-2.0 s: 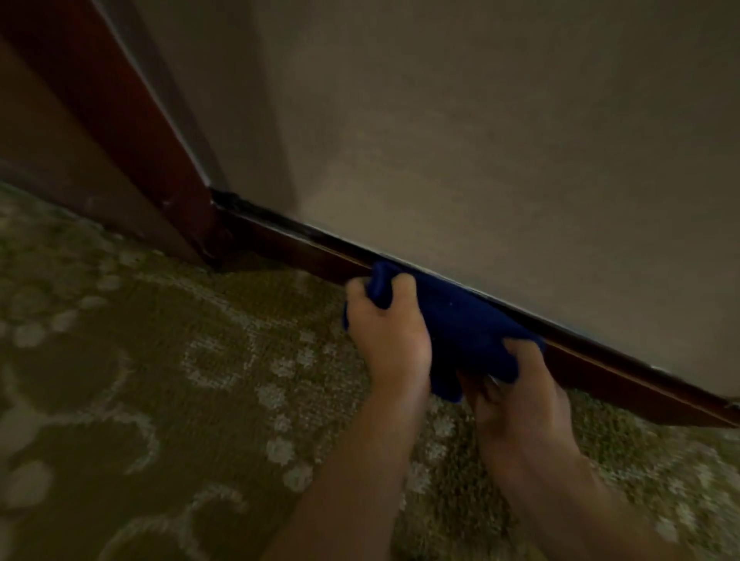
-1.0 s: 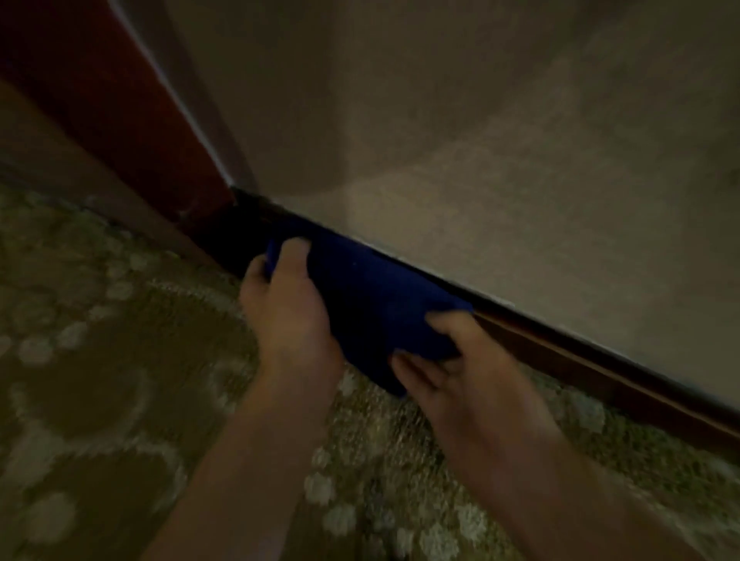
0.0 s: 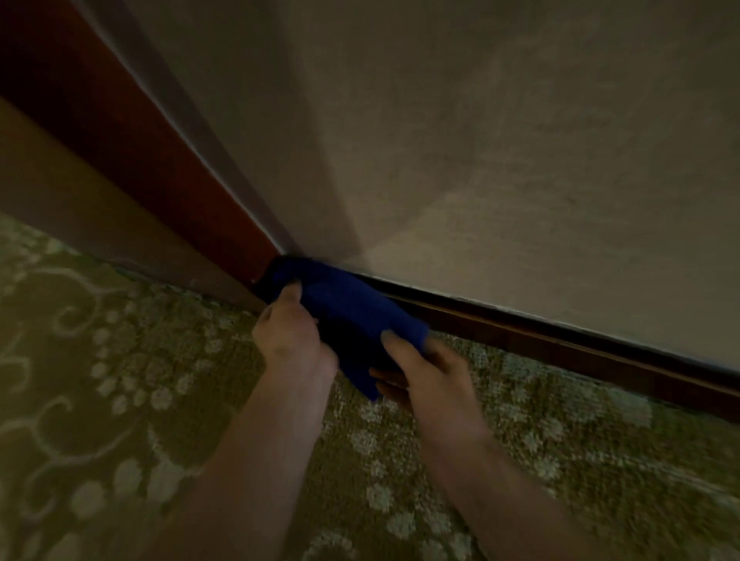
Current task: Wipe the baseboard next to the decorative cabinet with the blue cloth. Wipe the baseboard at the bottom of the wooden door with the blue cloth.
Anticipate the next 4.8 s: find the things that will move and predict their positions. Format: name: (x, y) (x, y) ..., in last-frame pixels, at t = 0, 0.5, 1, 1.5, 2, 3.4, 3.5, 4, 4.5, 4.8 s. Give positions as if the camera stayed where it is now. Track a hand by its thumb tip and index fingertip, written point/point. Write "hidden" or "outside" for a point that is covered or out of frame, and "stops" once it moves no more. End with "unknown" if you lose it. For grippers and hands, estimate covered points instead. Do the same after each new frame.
blue cloth: (345, 315) (412, 334) (454, 339) (463, 341) outside (243, 342) (230, 319) (181, 319) (209, 363) (165, 339)
left hand: (298, 275)/(304, 275) (363, 282)/(359, 290) (393, 295)/(383, 295) (404, 292)/(396, 298) (706, 393)/(698, 403) (208, 357)/(207, 334) (200, 359)/(218, 341) (142, 346)/(136, 331) (140, 357)/(137, 357) (88, 346)/(83, 339)
right hand: (380, 330)/(374, 326) (452, 342)/(450, 338) (515, 350)/(513, 337) (523, 347)/(529, 340) outside (268, 303)/(268, 295) (245, 292)/(238, 294) (216, 284)/(214, 298) (268, 359)/(269, 341) (221, 337)/(244, 319)

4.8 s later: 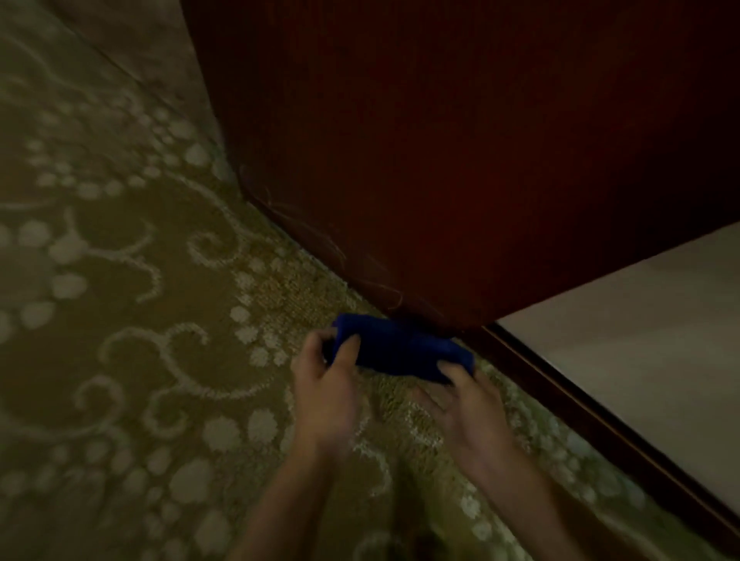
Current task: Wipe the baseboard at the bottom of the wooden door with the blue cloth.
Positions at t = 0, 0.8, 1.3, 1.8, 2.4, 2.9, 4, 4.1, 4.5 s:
blue cloth: (400, 348) (364, 321) (391, 324) (344, 284) (408, 299) (406, 299) (283, 225) (298, 238) (317, 219)
left hand: (352, 334)/(362, 332) (344, 284)/(345, 288) (369, 293)/(369, 282) (316, 250)/(315, 237) (374, 267)/(380, 258) (380, 268)/(386, 254) (249, 191)/(258, 184) (265, 201)/(272, 197) (278, 179)/(288, 172)
right hand: (436, 361)/(438, 346) (395, 340)/(408, 332) (411, 355)/(423, 350) (372, 301)/(388, 304) (441, 315)/(443, 304) (436, 316)/(443, 310) (315, 242)/(330, 243) (338, 259)/(346, 259) (341, 223)/(345, 238)

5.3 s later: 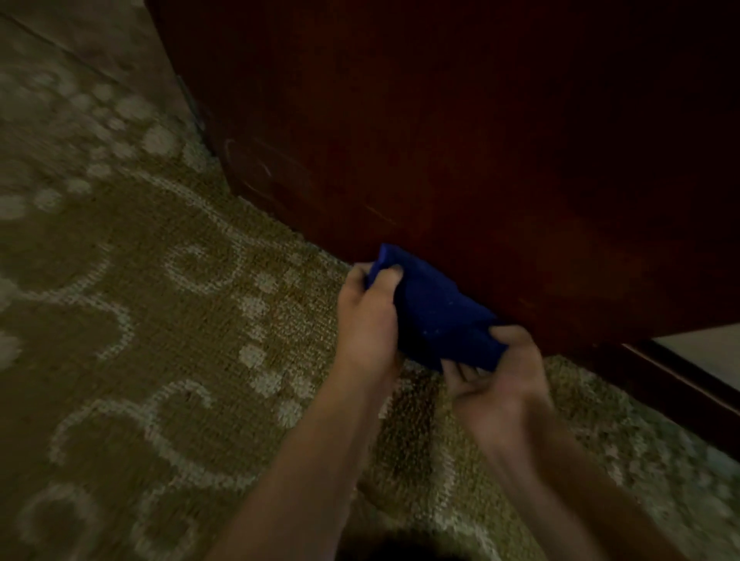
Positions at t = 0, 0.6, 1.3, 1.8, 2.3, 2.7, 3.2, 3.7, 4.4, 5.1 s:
blue cloth: (437, 315) (366, 285) (188, 104) (267, 123) (255, 148) (226, 193) (223, 146) (219, 181) (210, 159) (212, 146)
left hand: (401, 261)/(405, 265) (306, 246)/(315, 242) (121, 32)/(134, 22) (182, 61)/(191, 57) (185, 109)/(186, 98) (176, 131)/(175, 127) (166, 84)/(173, 91) (179, 112)/(178, 113) (168, 120)/(176, 119) (166, 93)/(183, 97)
right hand: (488, 320)/(482, 314) (415, 298)/(417, 279) (241, 145)/(246, 144) (326, 140)/(329, 150) (307, 161)/(307, 166) (281, 232)/(274, 221) (291, 157)/(280, 166) (262, 198)/(266, 196) (225, 163)/(246, 167) (230, 163)/(252, 161)

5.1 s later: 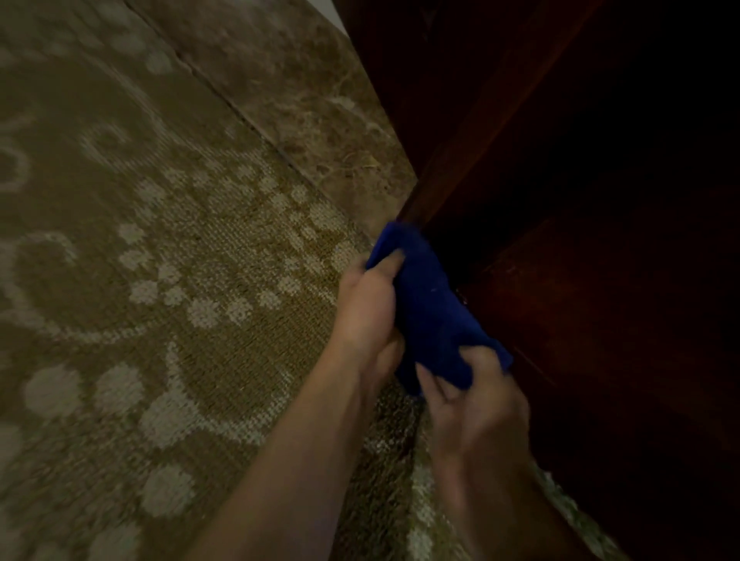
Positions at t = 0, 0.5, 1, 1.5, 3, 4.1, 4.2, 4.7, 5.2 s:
blue cloth: (434, 312) (386, 307) (423, 265) (477, 293) (512, 315) (730, 512) (655, 508) (576, 463) (489, 481)
left hand: (405, 253)/(404, 245) (339, 260)/(343, 253) (394, 201)/(400, 195) (442, 219)/(448, 219) (477, 219)/(488, 192) (664, 397)/(671, 406) (591, 412)/(605, 426) (523, 391)/(532, 379) (442, 425)/(442, 434)
right hand: (461, 347)/(469, 335) (422, 335)/(433, 331) (439, 308)/(449, 304) (497, 331)/(499, 329) (575, 363)/(561, 342) outside outside/(715, 519) (664, 519)/(624, 477) (546, 490)/(526, 496)

